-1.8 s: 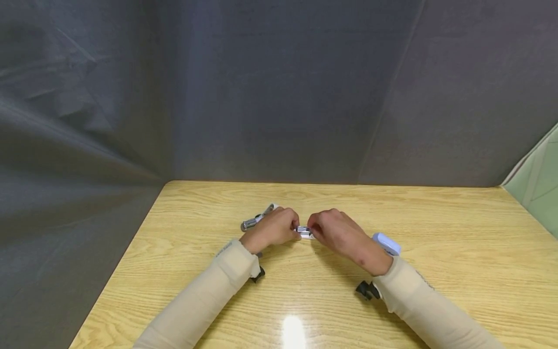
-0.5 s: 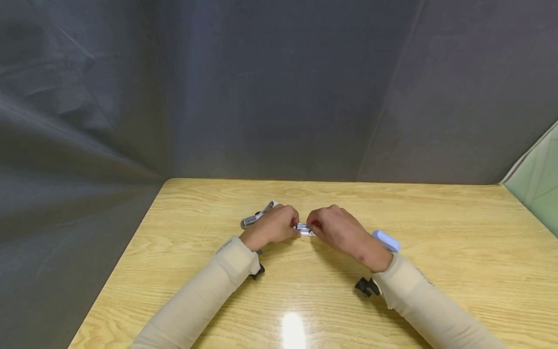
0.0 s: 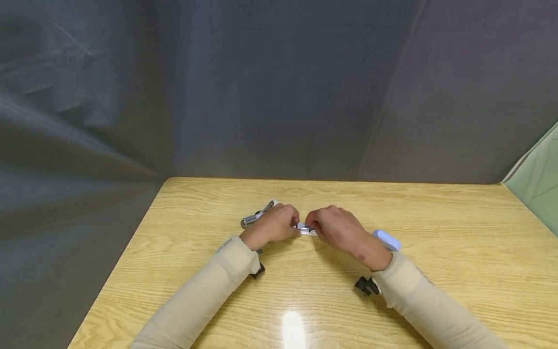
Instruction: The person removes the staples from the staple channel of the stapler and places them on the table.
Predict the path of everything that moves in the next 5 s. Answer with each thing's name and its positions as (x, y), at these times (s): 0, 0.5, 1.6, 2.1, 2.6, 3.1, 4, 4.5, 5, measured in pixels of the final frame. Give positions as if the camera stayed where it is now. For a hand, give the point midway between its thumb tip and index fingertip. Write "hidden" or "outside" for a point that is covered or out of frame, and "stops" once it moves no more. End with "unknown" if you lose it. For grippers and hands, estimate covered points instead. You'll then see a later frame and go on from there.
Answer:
small silver staple strip: hidden hidden (299, 227) (298, 226) (302, 226) (314, 235) (317, 249) (318, 257) (319, 257)
right hand: (317, 227) (313, 230) (306, 227) (308, 226) (314, 222) (323, 234) (325, 255) (327, 258) (331, 258)

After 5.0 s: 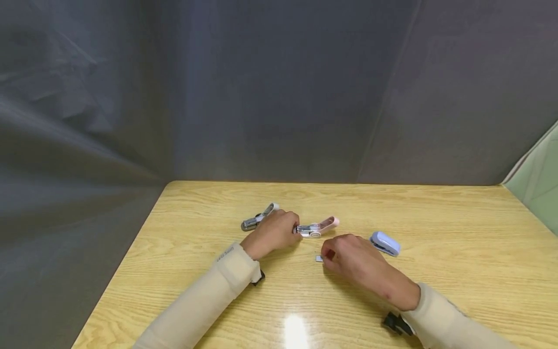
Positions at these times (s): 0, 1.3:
left hand: (302, 237) (342, 257)
right hand: (331, 260) (379, 255)

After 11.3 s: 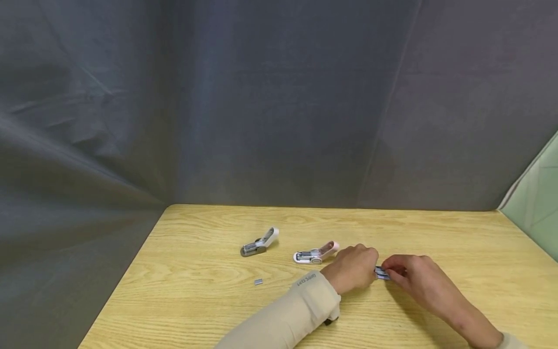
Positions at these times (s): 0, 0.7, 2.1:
blue mini stapler: (383, 275) (383, 275) (400, 271)
small silver staple strip: (380, 270) (379, 271) (388, 292)
right hand: (389, 275) (387, 272) (398, 295)

